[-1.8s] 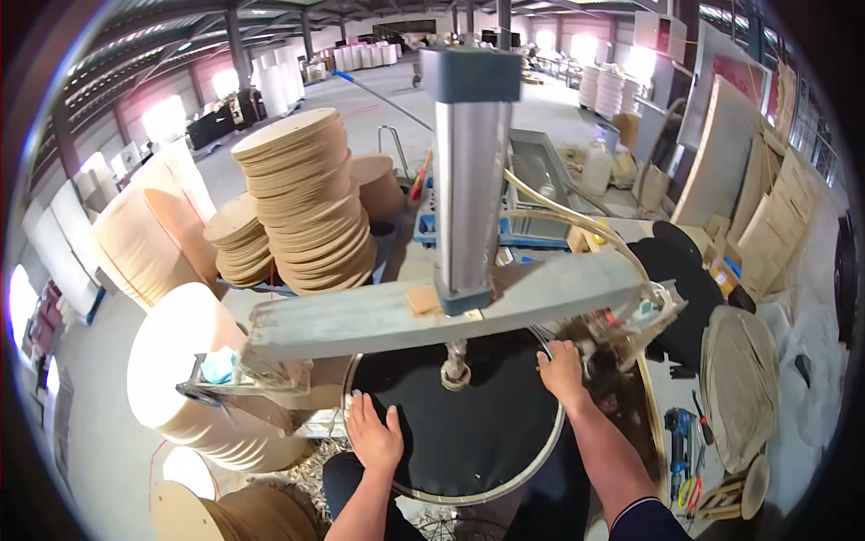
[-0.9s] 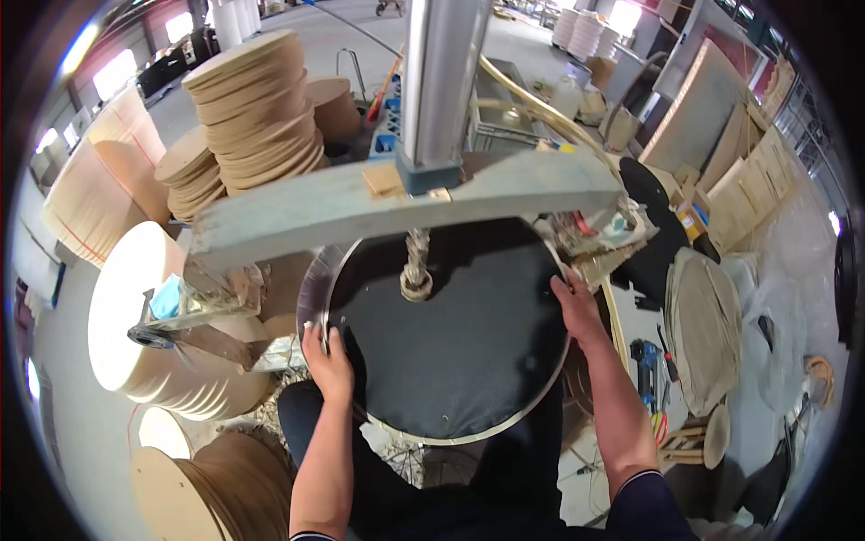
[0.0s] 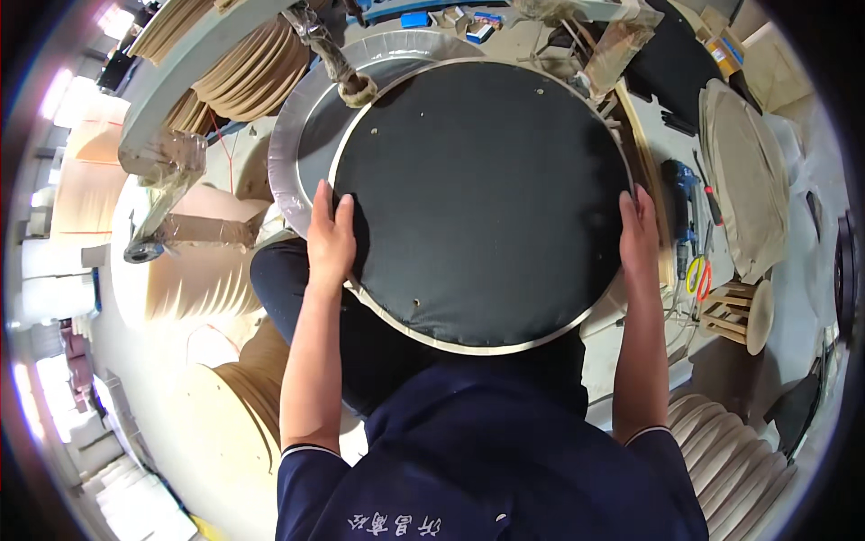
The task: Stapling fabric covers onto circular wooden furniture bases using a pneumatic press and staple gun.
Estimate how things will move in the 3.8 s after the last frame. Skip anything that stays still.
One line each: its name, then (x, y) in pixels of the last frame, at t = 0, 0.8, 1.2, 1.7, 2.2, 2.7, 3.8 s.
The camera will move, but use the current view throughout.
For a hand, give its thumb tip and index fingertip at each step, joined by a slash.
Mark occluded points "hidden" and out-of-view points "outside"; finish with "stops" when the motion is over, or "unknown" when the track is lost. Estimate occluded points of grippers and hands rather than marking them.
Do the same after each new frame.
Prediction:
round beige cushion with black underside: (481, 204) (487, 205) (486, 208) (570, 236) (540, 160) (523, 149) (710, 413)
left hand: (346, 201)/(325, 181) (562, 374)/(596, 323) (491, 327)/(482, 259) (338, 226)/(318, 205) (331, 192)/(347, 195) (329, 200)/(345, 200) (352, 155)/(361, 148)
right hand: (622, 196)/(633, 187) (619, 193)/(632, 183) (618, 197)/(631, 185) (612, 200)/(624, 183) (624, 205)/(609, 213) (629, 213)/(617, 215) (634, 255)/(617, 257)

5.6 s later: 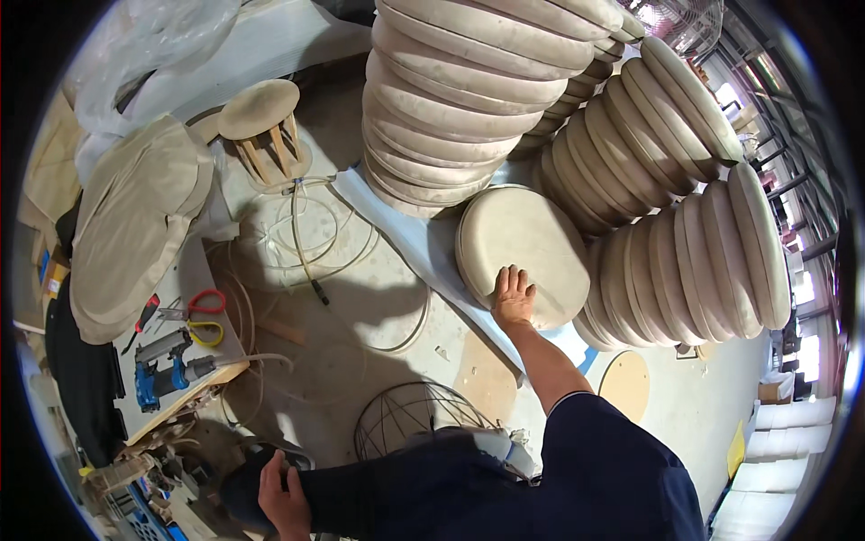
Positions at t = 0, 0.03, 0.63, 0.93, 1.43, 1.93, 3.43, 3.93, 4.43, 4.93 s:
round beige cushion with black underside: (524, 254) (525, 253) (527, 246) (526, 246) (467, 291) (467, 291) (467, 291) hidden hidden hidden
round beige fabric cover: (138, 220) (138, 220) (138, 220) (138, 220) (138, 220) (138, 220) (75, 390) (215, 514) (153, 478) outside
left hand: (288, 472)/(277, 454) (289, 473)/(278, 454) (292, 468)/(283, 451) (292, 463)/(283, 446) (324, 489)/(317, 493) (310, 507)/(312, 507) outside outside outside unknown
right hand: (502, 295)/(507, 269) (501, 296)/(505, 268) (497, 288)/(502, 263) (491, 289)/(499, 261) (394, 371)/(384, 347) (183, 277)/(180, 269) unknown

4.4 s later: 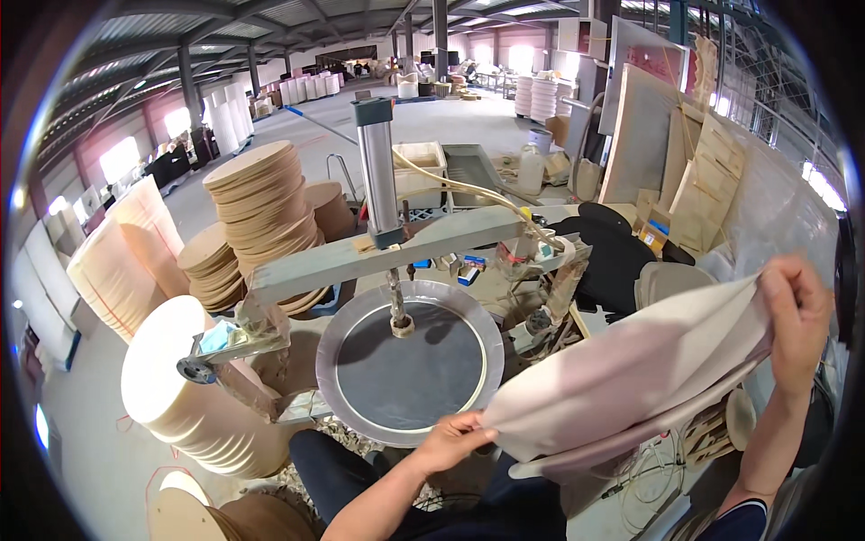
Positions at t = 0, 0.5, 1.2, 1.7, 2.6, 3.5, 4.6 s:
round beige fabric cover: (635, 376) (465, 317) (431, 407) (417, 405) (427, 393) (412, 394) (404, 382)
left hand: (492, 433)/(498, 427) (282, 231)/(292, 233) (326, 473)/(325, 464) (372, 500)/(372, 498) (356, 385)/(350, 380) (310, 341)/(310, 333) (299, 397)/(310, 397)
right hand: (769, 277)/(766, 282) (680, 155)/(667, 156) (590, 385)/(589, 387) (524, 444)/(528, 441) (499, 329)/(505, 312) (482, 298)/(487, 297) (508, 346)/(497, 362)

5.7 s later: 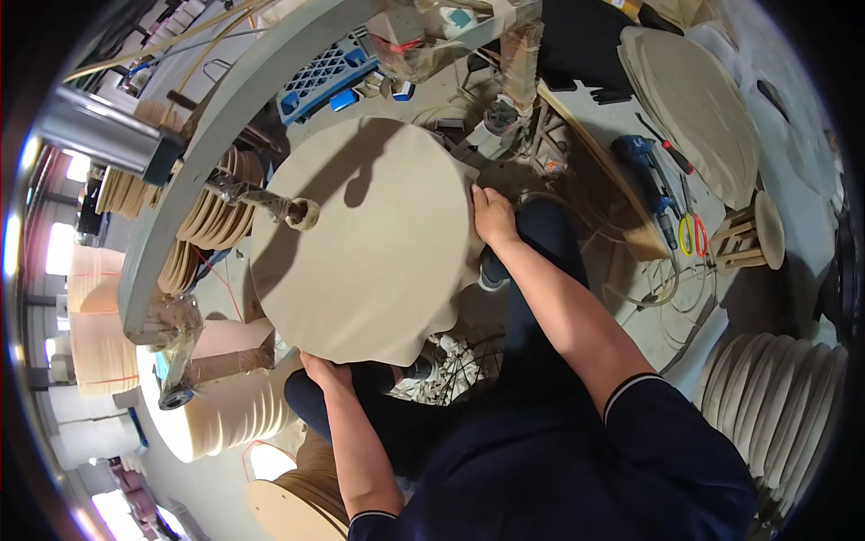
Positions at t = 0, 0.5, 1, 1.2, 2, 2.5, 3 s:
left hand: (303, 337)/(309, 326) (300, 340)/(310, 328) (339, 361)/(349, 339) (347, 362)/(353, 344) (328, 344)/(332, 334) (275, 338)/(291, 328) (290, 344)/(307, 328)
right hand: (474, 184)/(477, 199) (478, 190)/(479, 200) (487, 241)/(475, 244) (493, 246)/(483, 243) (489, 240)/(478, 251) (495, 221)/(476, 236) (485, 223)/(471, 235)

